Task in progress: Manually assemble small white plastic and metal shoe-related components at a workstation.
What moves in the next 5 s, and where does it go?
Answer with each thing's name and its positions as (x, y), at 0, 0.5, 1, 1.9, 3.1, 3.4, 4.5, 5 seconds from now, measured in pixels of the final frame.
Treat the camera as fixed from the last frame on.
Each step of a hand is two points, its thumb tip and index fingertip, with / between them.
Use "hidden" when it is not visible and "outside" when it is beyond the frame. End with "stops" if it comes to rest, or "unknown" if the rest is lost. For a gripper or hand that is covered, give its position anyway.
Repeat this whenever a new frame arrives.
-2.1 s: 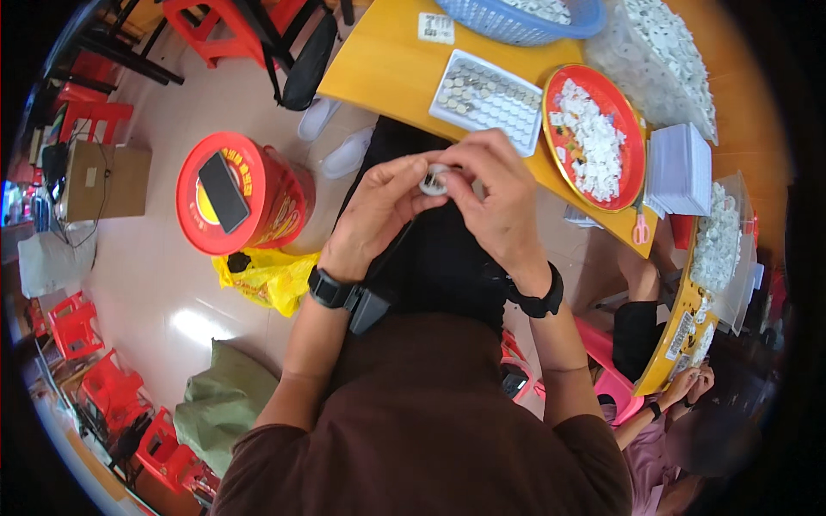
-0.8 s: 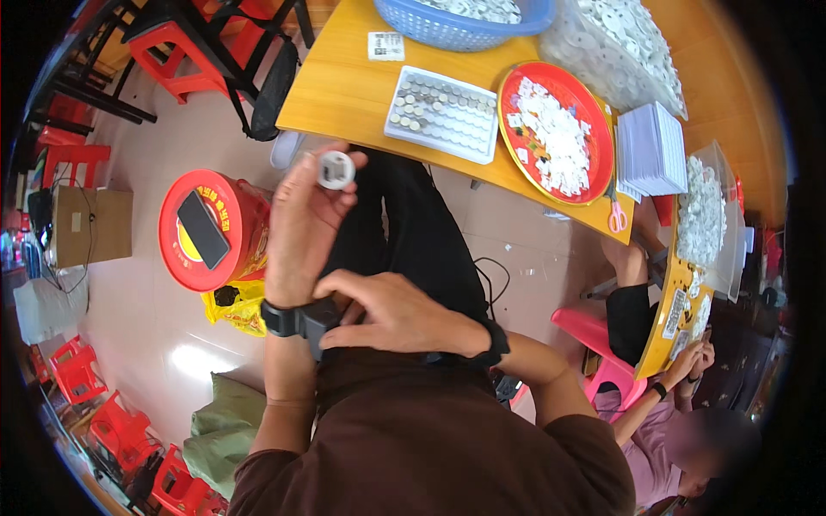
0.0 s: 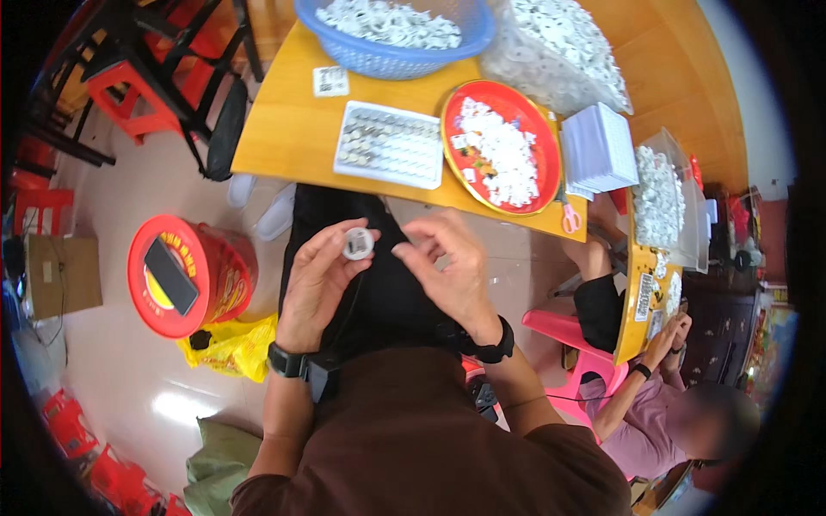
round white plastic light housing: (357, 244) (353, 216) (342, 222) (306, 238) (331, 251) (331, 245) (325, 243) (336, 252)
left hand: (337, 233)/(361, 220) (333, 202)/(355, 195) (319, 209)/(345, 201) (284, 226)/(312, 216) (317, 242)/(331, 233) (310, 235)/(332, 228) (300, 233)/(325, 225) (319, 244)/(334, 232)
right hand: (406, 245)/(417, 227) (484, 154)/(485, 147) (420, 145)/(419, 137) (347, 157)/(346, 150) (344, 252)/(339, 247) (351, 257)/(340, 245) (344, 174)/(346, 168) (350, 252)/(350, 244)

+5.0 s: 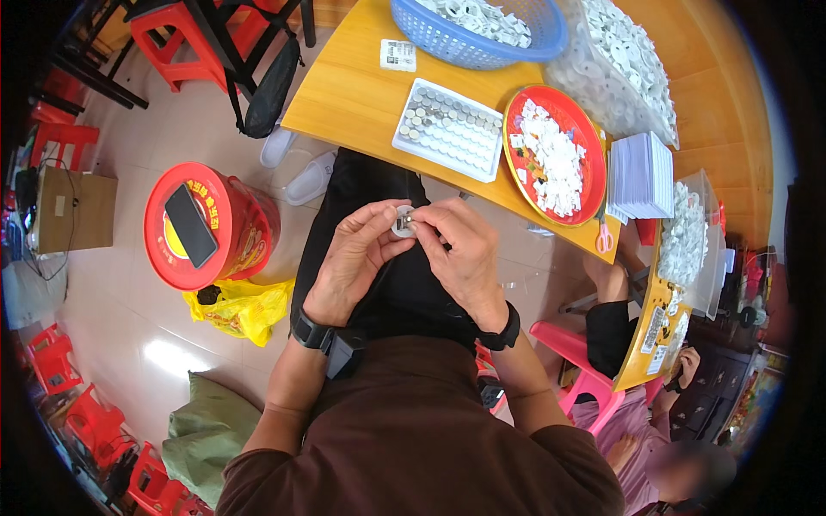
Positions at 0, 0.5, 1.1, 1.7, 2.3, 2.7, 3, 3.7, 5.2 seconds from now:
round white plastic light housing: (404, 222) (415, 236) (447, 243) (469, 255) (450, 248) (452, 254) (452, 250) (455, 257) (460, 262)
silver button battery: (407, 221) (416, 237) hidden hidden (450, 249) (452, 254) (451, 251) (454, 258) (460, 262)
left hand: (386, 210)/(403, 202) (401, 224)/(412, 219) (441, 229)/(449, 227) (462, 241)/(470, 242) (437, 234)/(451, 236) (443, 242)/(454, 243) (437, 237)/(451, 237) (442, 244)/(454, 244) (447, 248)/(457, 246)
right hand: (419, 224)/(423, 216) (428, 237)/(432, 231) (460, 238)/(460, 238) (468, 254)/(476, 250) (459, 250)/(459, 245) (455, 250)/(462, 242) (458, 251)/(465, 235) (456, 257)/(462, 241) (541, 187)/(537, 176)

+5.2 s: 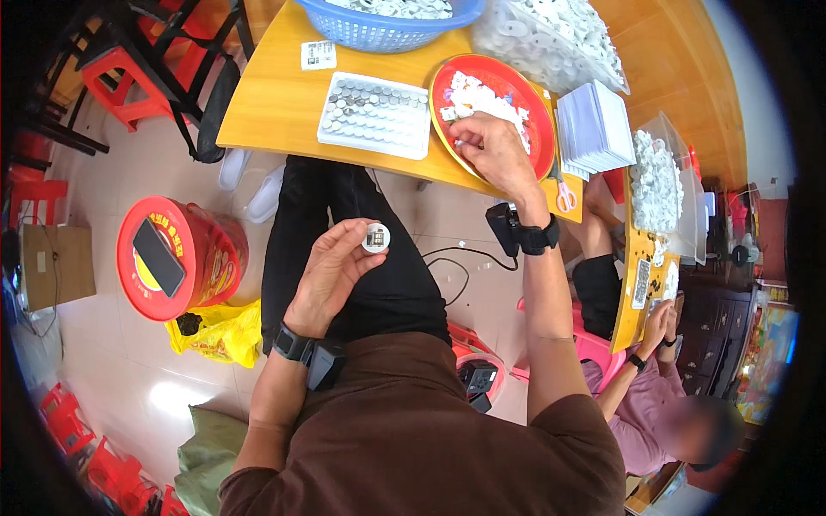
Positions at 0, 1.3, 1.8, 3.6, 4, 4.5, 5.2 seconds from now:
round white plastic light housing: (376, 239) (359, 247) (363, 252) (373, 250) (370, 252) (366, 257) (376, 258)
left hand: (356, 226)/(370, 222) (343, 235)/(359, 232) (349, 239)/(363, 237) (366, 247)/(374, 234) (365, 247)/(370, 238) (364, 248)/(368, 242) (367, 262)/(372, 246)
right hand: (462, 146)/(454, 135) (369, 249)/(367, 240) (373, 252)/(372, 245) (381, 246)/(381, 238) (378, 250)/(375, 244) (372, 253)/(371, 251) (384, 253)/(380, 246)

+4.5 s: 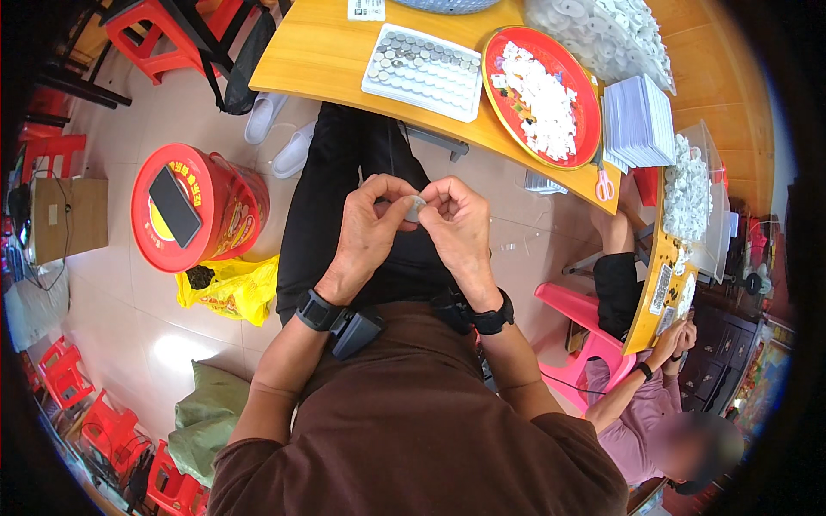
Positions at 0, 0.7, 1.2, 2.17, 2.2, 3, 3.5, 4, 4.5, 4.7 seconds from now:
round white plastic light housing: (414, 209) (426, 211) (425, 215) (425, 138) (426, 129) (571, 14) hidden hidden hidden hidden
left hand: (414, 199)/(418, 193) (416, 215)/(423, 198) (414, 225)/(415, 211) (418, 144)/(425, 132) (418, 133)/(426, 122) (385, 81)/(393, 81) (374, 82)/(384, 87) (379, 70)/(388, 76) (364, 109)/(374, 113) (350, 135)/(362, 136)
right hand: (421, 205)/(421, 203) (434, 207)/(430, 199) (434, 212)/(427, 200) (443, 141)/(446, 129) (442, 136)/(443, 123) (591, 25)/(588, 13) unknown

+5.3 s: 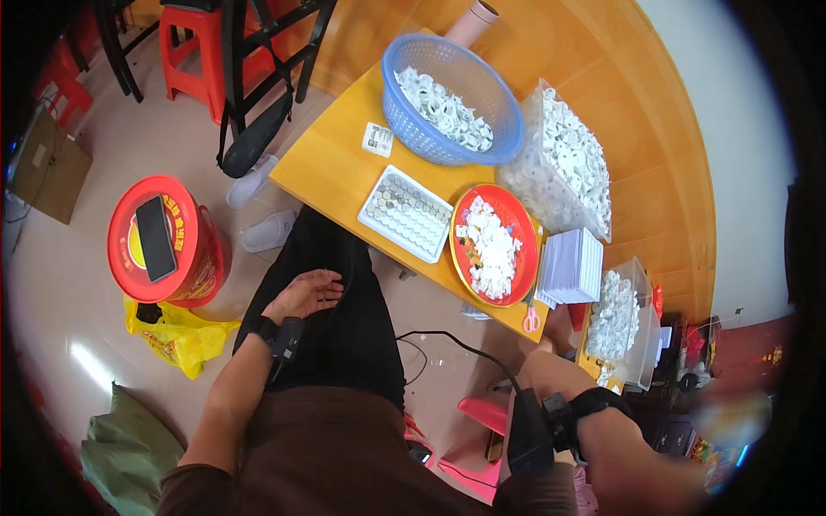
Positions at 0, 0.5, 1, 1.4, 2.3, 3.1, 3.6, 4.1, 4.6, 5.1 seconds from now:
round white plastic light housing: hidden hidden hidden hidden hidden (401, 295) (392, 303) (390, 272) (394, 264) (378, 270)
left hand: (329, 274)/(337, 276) (324, 275)/(332, 274) (328, 279)/(337, 277) (336, 282)/(345, 281) (342, 285)/(351, 286) (376, 288)/(397, 282) (378, 298)/(392, 285) (377, 264)/(391, 257) (378, 252)/(391, 251) (364, 255)/(379, 257)
right hand: (531, 485)/(488, 483) outside (470, 210)/(468, 199) (475, 140)/(480, 131) (497, 133)/(494, 133) (409, 309)/(411, 300) (392, 321)/(406, 304) (384, 289)/(401, 259) (383, 277)/(400, 249) (440, 243)/(444, 237)

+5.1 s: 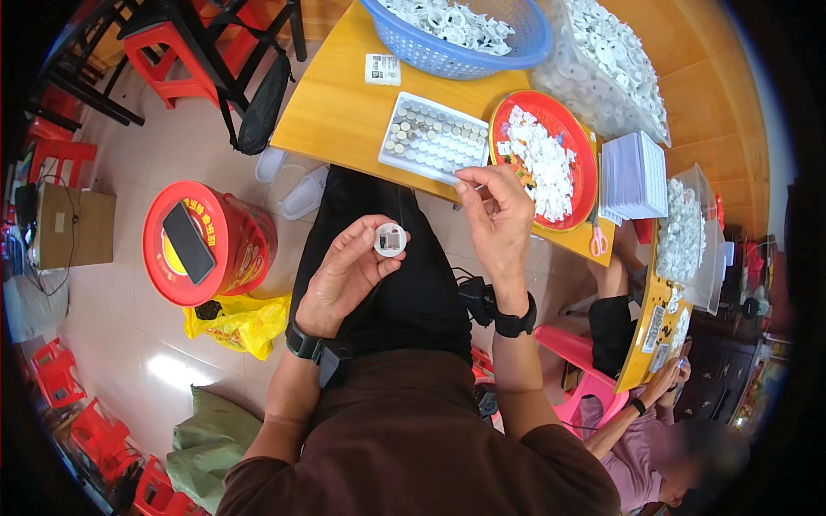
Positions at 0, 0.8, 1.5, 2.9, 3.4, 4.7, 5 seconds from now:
round white plastic light housing: (390, 240) (418, 241) (400, 252) (397, 270) (392, 270) (370, 264) (383, 272)
silver button battery: hidden hidden hidden (396, 271) (390, 272) (370, 264) (383, 272)
left hand: (365, 228)/(388, 221) (396, 227)/(418, 224) (376, 239)/(401, 232) (382, 259)/(397, 252) (375, 258)/(390, 252) (350, 255)/(369, 249) (366, 261)/(381, 254)
right hand: (462, 186)/(464, 177) (556, 181)/(558, 175) (455, 143)/(454, 140) (410, 274)/(404, 270) (406, 275)/(402, 269) (397, 214)/(398, 208) (400, 267)/(399, 264)

